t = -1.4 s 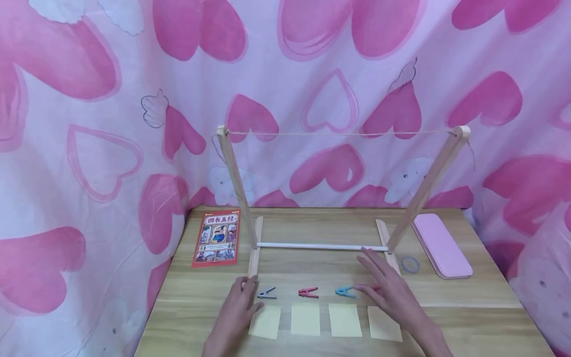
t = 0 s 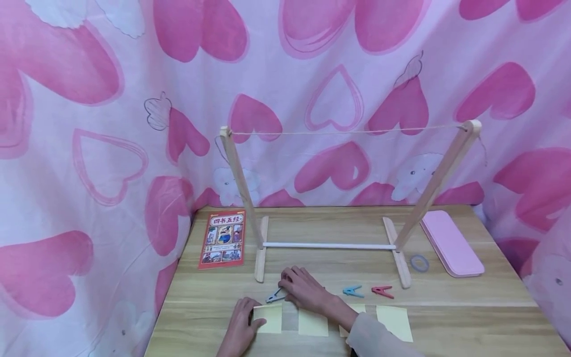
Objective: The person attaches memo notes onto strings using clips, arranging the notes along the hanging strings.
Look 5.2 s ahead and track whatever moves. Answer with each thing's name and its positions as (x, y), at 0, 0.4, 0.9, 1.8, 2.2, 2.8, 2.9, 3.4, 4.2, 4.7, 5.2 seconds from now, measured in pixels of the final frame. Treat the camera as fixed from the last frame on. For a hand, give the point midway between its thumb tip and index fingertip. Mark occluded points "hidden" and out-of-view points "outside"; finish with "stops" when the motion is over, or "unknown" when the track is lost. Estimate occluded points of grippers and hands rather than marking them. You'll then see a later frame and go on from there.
gray clothespin: (276, 296) (276, 290) (286, 282) (290, 202) (280, 146) (276, 128) (277, 130) (272, 136) stops
yellow memo note: (268, 318) (265, 315) (268, 308) (277, 230) (280, 186) (277, 160) (277, 160) (276, 158) stops
left hand: (266, 316) (259, 309) (257, 304) (261, 227) (264, 181) (261, 153) (261, 152) (259, 149) (262, 155) (265, 165) (271, 208)
right hand: (282, 294) (278, 291) (282, 278) (291, 199) (280, 136) (274, 116) (274, 120) (268, 130) (274, 126) (303, 194) (332, 229)

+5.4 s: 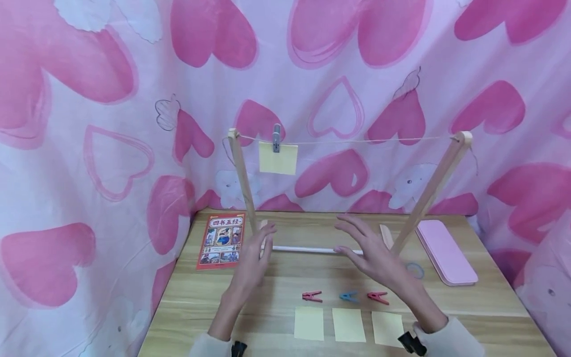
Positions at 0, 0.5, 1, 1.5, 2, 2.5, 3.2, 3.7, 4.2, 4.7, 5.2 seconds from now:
red clothespin: (311, 297) (311, 297) (311, 297) (311, 295) (312, 291) (321, 285) (342, 255) (349, 209) (334, 150) (328, 134) (322, 141)
yellow memo note: (309, 323) (309, 323) (309, 323) (308, 322) (308, 322) (307, 322) (323, 291) (323, 227) (326, 187) (324, 168) (322, 164)
left hand: (275, 234) (292, 282) (302, 312) (303, 317) (301, 319) (299, 313) (310, 283) (307, 219) (309, 177) (307, 158) (306, 154)
right hand: (336, 238) (334, 262) (328, 280) (321, 295) (318, 293) (320, 281) (341, 255) (350, 205) (337, 138) (332, 120) (324, 129)

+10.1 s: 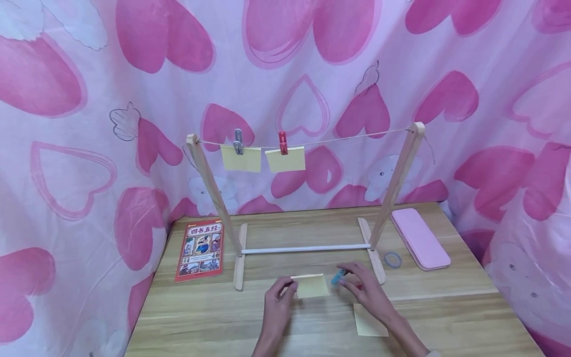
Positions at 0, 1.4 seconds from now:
blue clothespin: (339, 278) (343, 131)
yellow memo note: (310, 286) (330, 177)
left hand: (300, 285) (316, 175)
right hand: (339, 277) (348, 120)

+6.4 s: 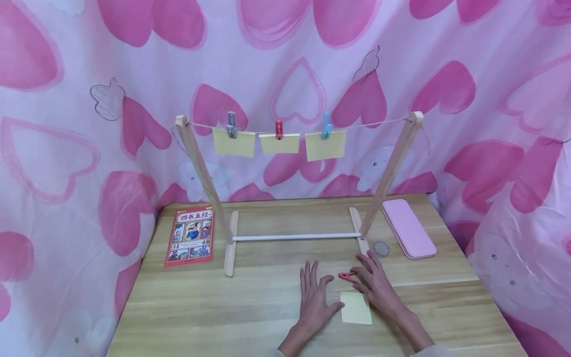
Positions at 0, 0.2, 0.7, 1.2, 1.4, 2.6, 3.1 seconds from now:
red clothespin: (347, 277) (347, 276) (355, 265) (363, 264) (366, 264) (402, 151) (395, 115)
yellow memo note: (356, 307) (356, 307) (352, 309) (342, 342) (335, 343) (372, 193) (377, 153)
left hand: (340, 295) (341, 298) (339, 303) (332, 328) (327, 331) (351, 179) (358, 143)
right hand: (354, 282) (354, 280) (362, 267) (368, 264) (369, 262) (408, 144) (398, 105)

